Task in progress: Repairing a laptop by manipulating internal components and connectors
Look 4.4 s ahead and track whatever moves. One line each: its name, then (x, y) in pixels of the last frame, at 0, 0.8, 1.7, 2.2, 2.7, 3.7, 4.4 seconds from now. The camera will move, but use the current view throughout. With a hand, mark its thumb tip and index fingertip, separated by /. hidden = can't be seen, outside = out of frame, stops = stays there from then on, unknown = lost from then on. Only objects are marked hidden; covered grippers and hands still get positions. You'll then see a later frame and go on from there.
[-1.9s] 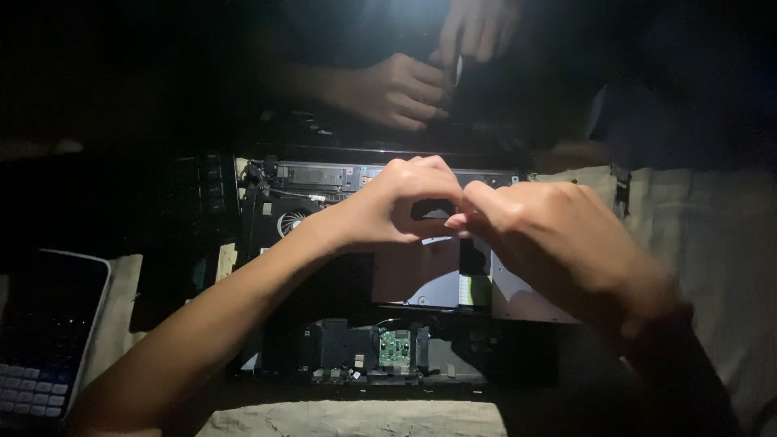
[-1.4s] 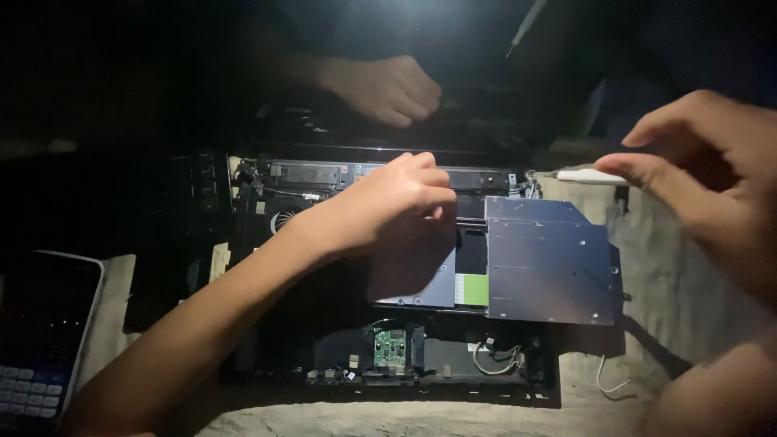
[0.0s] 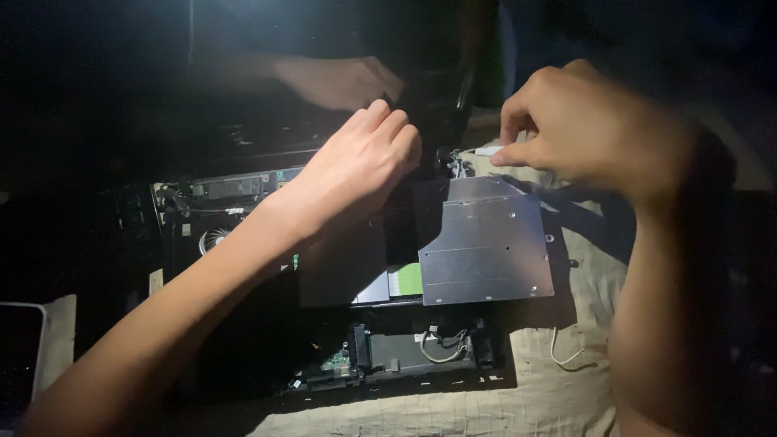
small white screwdriver: (488, 152) (433, 152) (438, 148) (442, 137) (436, 146) stops
left hand: (411, 149)/(397, 155) (301, 240)/(298, 233) (298, 243)/(296, 233) stops
right hand: (495, 166)/(515, 159) (436, 155)/(441, 158) (440, 153)/(442, 157) (437, 145)/(447, 146) (433, 150)/(442, 154) stops

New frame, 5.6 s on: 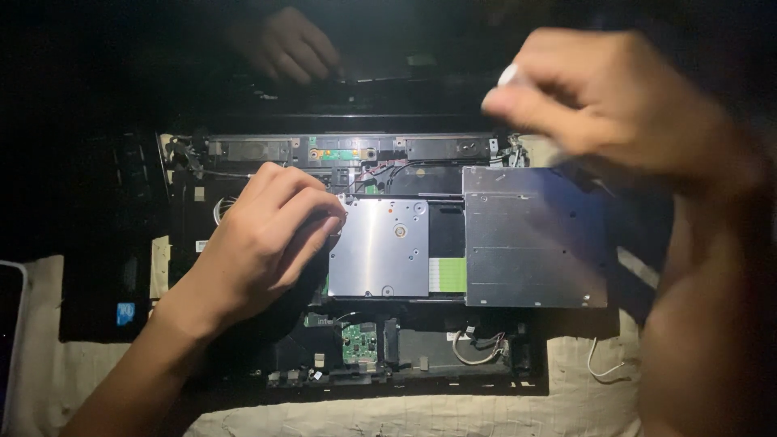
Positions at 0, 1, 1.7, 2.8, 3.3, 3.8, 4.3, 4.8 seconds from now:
small white screwdriver: (509, 76) (485, 130) (328, 232) (377, 212) (334, 212) (294, 212) (289, 208) (344, 201)
left hand: (335, 226)/(338, 209) (333, 223)/(334, 210) (293, 268)/(288, 246) (277, 234)/(286, 207) (242, 204)/(281, 222) (256, 195)/(282, 217) (262, 192)/(282, 216) (247, 198)/(277, 205)
right hand: (492, 105)/(539, 130) (488, 147)/(499, 147) (295, 258)/(303, 258) (325, 217)/(326, 252) (328, 241)/(336, 209) (301, 264)/(298, 225) (300, 259)/(299, 219) (331, 210)/(320, 192)

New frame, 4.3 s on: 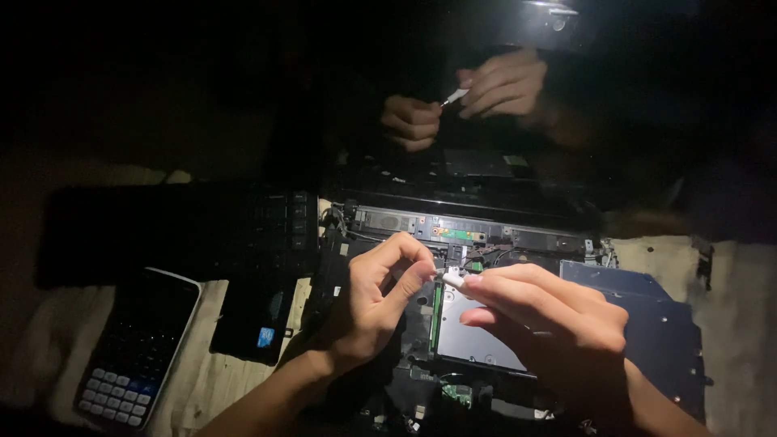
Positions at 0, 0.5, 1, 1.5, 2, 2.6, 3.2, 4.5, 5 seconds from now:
small white screwdriver: (459, 280) (494, 281) (560, 286) (548, 278) (553, 285) hidden hidden hidden hidden
left hand: (428, 263)/(429, 281) (431, 269)/(434, 273) (480, 343)/(503, 302) (474, 345)/(495, 316) (473, 344)/(494, 316) (520, 294)/(526, 265) (542, 301)/(555, 276) (534, 286)/(530, 284) (530, 279)/(520, 279)
right hand: (462, 320)/(468, 290) (486, 287)/(473, 270) (539, 295)/(575, 306) (522, 286)/(549, 294) (520, 295)/(573, 293) (471, 302)/(526, 251) (548, 280)/(579, 298) (507, 274)/(553, 297) (503, 274)/(552, 296)

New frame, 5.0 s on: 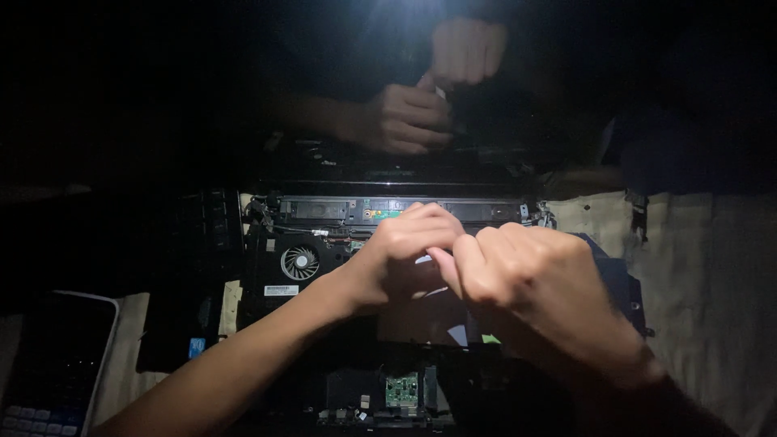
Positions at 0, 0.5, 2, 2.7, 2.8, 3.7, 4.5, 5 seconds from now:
small white screwdriver: hidden hidden (470, 258) hidden hidden (478, 241) (407, 248) (387, 249)
left hand: (457, 259)/(454, 259) (476, 283)/(482, 244) (458, 268)/(460, 268) (448, 279)/(460, 276) (450, 270)/(458, 270) (428, 239)/(471, 206) (396, 272)/(356, 245) (392, 271)/(363, 244)
right hand: (433, 256)/(485, 272) (472, 249)/(514, 270) (489, 265)/(501, 274) (507, 281)/(504, 291) (502, 270)/(500, 282) (488, 236)/(513, 262) (397, 246)/(408, 246) (394, 240)/(426, 261)

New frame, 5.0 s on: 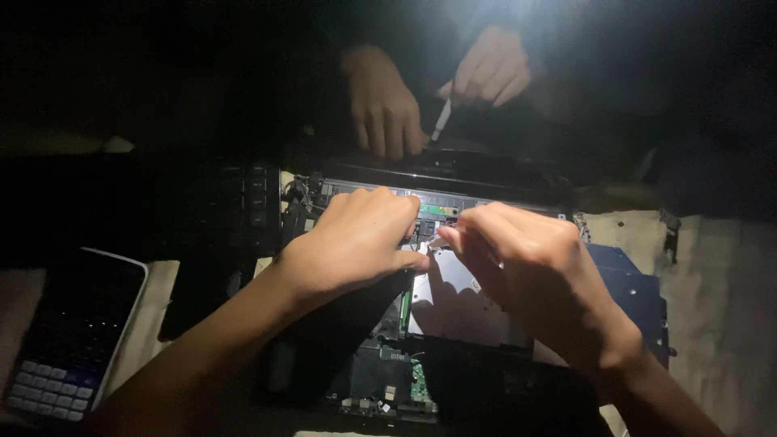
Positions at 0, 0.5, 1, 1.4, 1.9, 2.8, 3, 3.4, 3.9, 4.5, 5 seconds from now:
small white screwdriver: (442, 242) (489, 257) (537, 273) (555, 286) (559, 286) (531, 301) (523, 323) (483, 336) (475, 340) stops
left hand: (427, 267)/(399, 237) (427, 259)/(399, 235) (429, 263)/(397, 236) (433, 263)/(398, 238) (435, 281)/(397, 240) (452, 291)/(404, 241) (446, 293)/(413, 225) (463, 334)/(451, 272) stops
right hand: (451, 232)/(481, 257) (416, 228)/(470, 248) (548, 286)/(553, 283) (562, 304)/(570, 297) (549, 293)/(571, 301) (538, 313)/(533, 309) (534, 333)/(524, 333) (525, 350)/(499, 354) (500, 349)/(534, 379) (485, 411)/(521, 396) (487, 412)/(519, 393)

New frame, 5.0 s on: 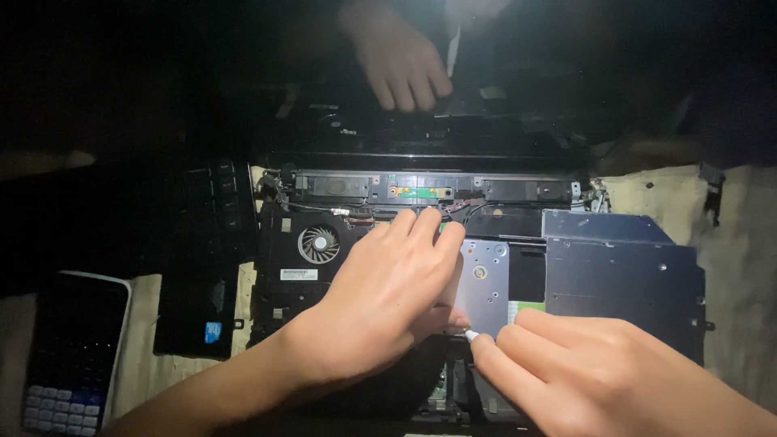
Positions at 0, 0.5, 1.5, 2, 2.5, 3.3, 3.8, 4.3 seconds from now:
left hand: (462, 319)/(444, 257) (461, 326)/(445, 257) (460, 320)/(444, 256) (458, 320)/(443, 256) (434, 278)/(455, 258) (461, 319)/(434, 334) (468, 316)/(429, 318) (463, 317)/(431, 324)
right hand: (481, 426)/(523, 392) (493, 384)/(495, 372) (478, 415)/(517, 390) (454, 354)/(528, 380) (419, 334)/(507, 369) (488, 379)/(533, 415) (493, 351)/(502, 384) (495, 360)/(492, 391)

